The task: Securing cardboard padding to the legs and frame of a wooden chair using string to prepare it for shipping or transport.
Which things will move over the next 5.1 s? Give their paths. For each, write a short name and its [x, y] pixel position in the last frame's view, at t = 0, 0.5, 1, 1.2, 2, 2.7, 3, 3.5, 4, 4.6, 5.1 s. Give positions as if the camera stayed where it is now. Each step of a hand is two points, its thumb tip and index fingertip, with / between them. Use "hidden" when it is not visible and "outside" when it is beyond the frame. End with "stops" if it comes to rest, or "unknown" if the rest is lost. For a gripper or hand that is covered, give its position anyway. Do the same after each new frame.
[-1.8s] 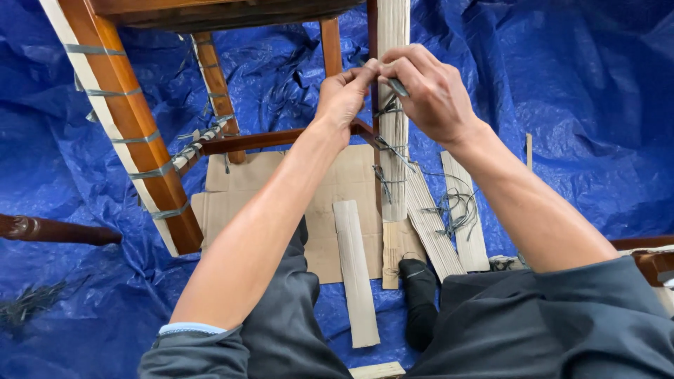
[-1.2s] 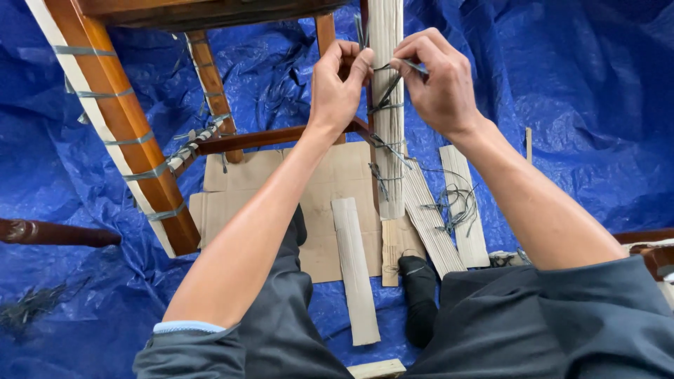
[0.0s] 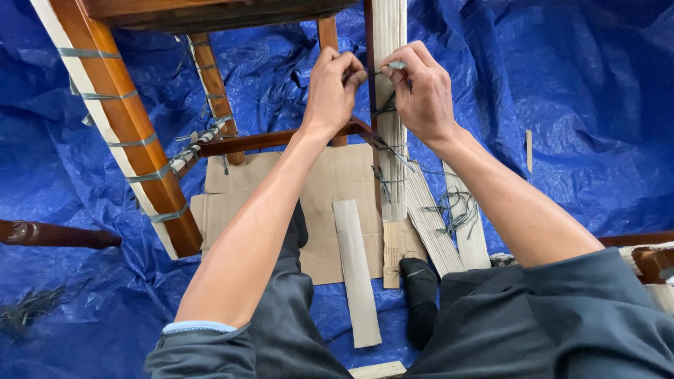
gray tying string: hidden hidden hidden hidden hidden hidden hidden hidden [443, 168] [456, 84] [418, 54]
left hand: [363, 74]/[359, 72] [372, 72]/[358, 73] [364, 64]/[371, 54] [371, 77]/[371, 66] [367, 70]/[381, 51] [362, 57]/[359, 54] [349, 69]/[346, 48] [343, 72]/[345, 56] [351, 71]/[353, 51] [333, 84]/[334, 73] [360, 63]/[366, 36]
right hand: [387, 65]/[390, 62] [378, 76]/[380, 70] [378, 68]/[383, 68] [379, 73]/[384, 72] [387, 62]/[390, 60] [402, 81]/[403, 74] [460, 86]/[471, 72] [467, 155]/[469, 155] [458, 184]/[461, 183] [456, 76]/[450, 74] [401, 38]/[395, 37]

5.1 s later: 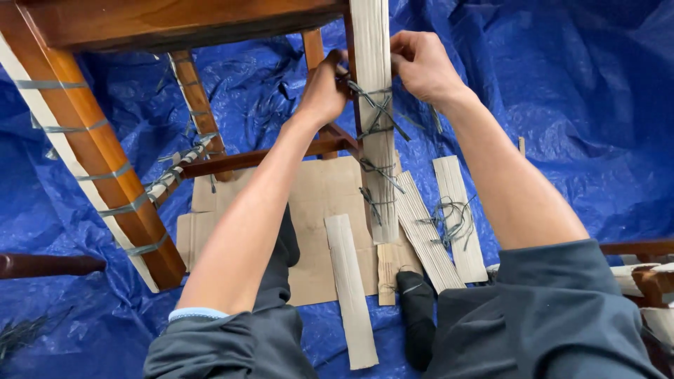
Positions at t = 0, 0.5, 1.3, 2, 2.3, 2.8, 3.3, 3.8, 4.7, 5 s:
gray tying string: [405, 72] [398, 57] [368, 59] [356, 75] [355, 77] [362, 63] [364, 63] [361, 55] [360, 67] [358, 66]
left hand: [345, 81]/[350, 53] [328, 61]/[319, 64] [378, 51]/[358, 58] [353, 65]/[353, 56] [350, 54]/[353, 74] [330, 58]/[336, 65] [314, 59]/[323, 62] [363, 37]/[355, 39] [357, 70]/[357, 55] [358, 66]/[354, 57]
right hand: [386, 56]/[380, 55] [419, 53]/[396, 43] [372, 48]/[377, 42] [362, 67]/[358, 63] [368, 72]/[366, 66] [382, 59]/[386, 53] [378, 37]/[382, 39] [365, 50]/[367, 50] [363, 54]/[364, 57] [362, 63]/[367, 58]

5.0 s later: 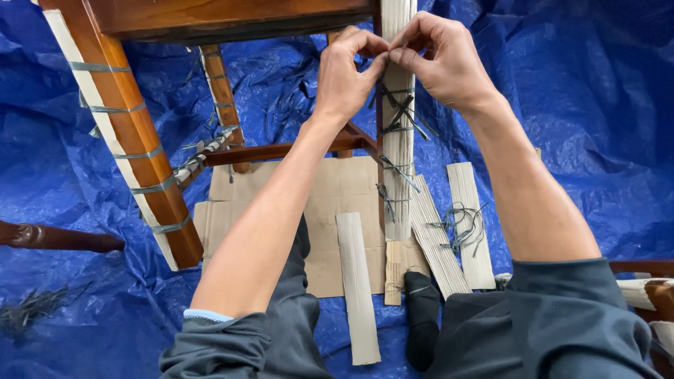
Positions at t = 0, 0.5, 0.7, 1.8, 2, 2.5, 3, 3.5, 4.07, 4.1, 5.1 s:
gray tying string: [390, 49] [389, 50] [391, 47] [420, 64] [418, 45] stops
gray tying string: hidden hidden hidden hidden hidden hidden hidden [475, 162] [483, 123] [480, 128] [486, 89]
tangled bunch of gray strings: [460, 226] [460, 226] [460, 226] [460, 226] [460, 226] [460, 226] [462, 219] [469, 185] [502, 196] [503, 201] [426, 237]
left hand: [386, 57]/[383, 48] [384, 53]/[379, 47] [379, 45]/[386, 28] [369, 66]/[365, 50] [386, 93]/[391, 62] [410, 112]/[421, 80] [405, 109]/[415, 82] [402, 117]/[412, 87] [453, 151]/[446, 99] [459, 156]/[450, 101] [414, 98]/[408, 109]
right hand: [390, 53]/[396, 49] [391, 48]/[399, 42] [396, 44]/[405, 39] [464, 71]/[472, 73] [464, 147]/[474, 149] [476, 199]/[477, 197] [472, 217]/[493, 210] [475, 166]/[480, 173] [498, 145]/[500, 149] [495, 149]/[496, 153] [465, 136]/[441, 136]

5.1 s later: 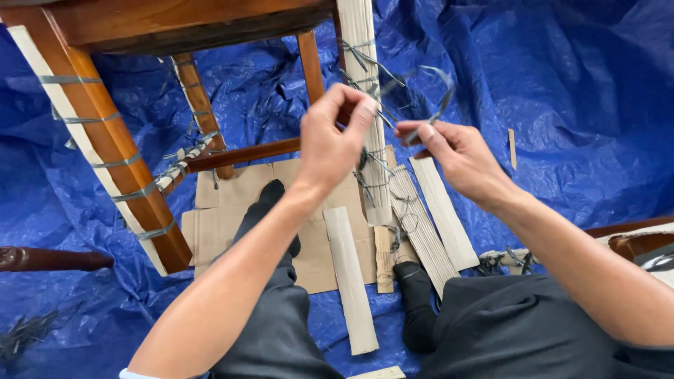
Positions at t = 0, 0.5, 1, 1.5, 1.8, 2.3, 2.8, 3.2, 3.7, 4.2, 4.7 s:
gray tying string: [434, 82] [431, 54] [390, 59] [375, 13] [374, 6] [368, 1] [348, 6] [347, 12] [350, 15] outside [360, 20]
left hand: [370, 97]/[366, 107] [333, 57]/[334, 64] [332, 32]/[338, 34] [313, 31]/[307, 27] outside [368, 19]/outside [353, 11]/[347, 1] [329, 14]/[325, 8] [355, 30]/[342, 23] outside [351, 26]/[354, 11]
right hand: [422, 127]/[401, 129] [419, 19]/[408, 24] [356, 49]/[351, 45] outside/[393, 1] outside [373, 12]/[388, 1] [368, 1]/outside [374, 13]/[378, 6] [362, 12]/[365, 6] [356, 10]/[354, 3] [358, 19]/[361, 14]

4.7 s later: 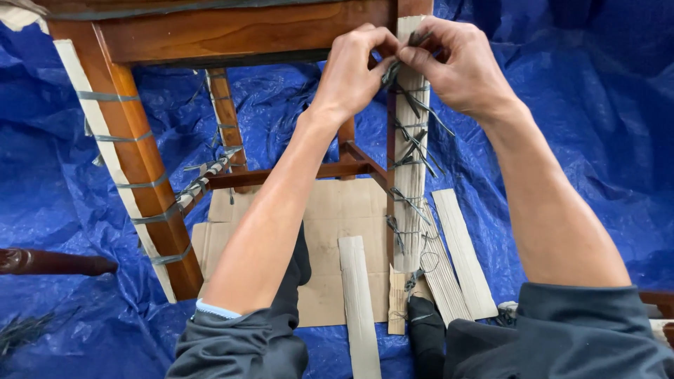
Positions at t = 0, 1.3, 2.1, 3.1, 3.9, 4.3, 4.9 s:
gray tying string: [402, 55] [395, 42] [399, 40] [392, 43] [404, 34] [396, 36] [397, 36]
left hand: [392, 59]/[397, 45] [368, 38]/[368, 50] [397, 39]/[388, 35] [378, 49]/[375, 46] [399, 36]/[390, 25] [384, 41]/[373, 38] [386, 52]/[386, 39]
right hand: [401, 54]/[405, 49] [428, 35]/[433, 41] [417, 36]/[414, 27] [403, 39]/[405, 39] [397, 42]/[400, 36] [398, 36]/[400, 33] [400, 34]/[401, 33]

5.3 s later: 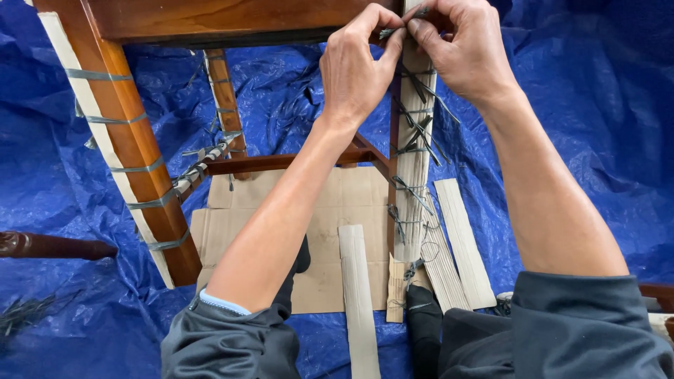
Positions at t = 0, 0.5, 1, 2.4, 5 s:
gray tying string: [404, 24] [407, 24] [401, 40] [405, 31] [409, 44]
right hand: [416, 25]/[410, 22] [411, 25]/[412, 28] [402, 40]/[411, 32] [416, 33]/[419, 25] [562, 90]/[553, 95]

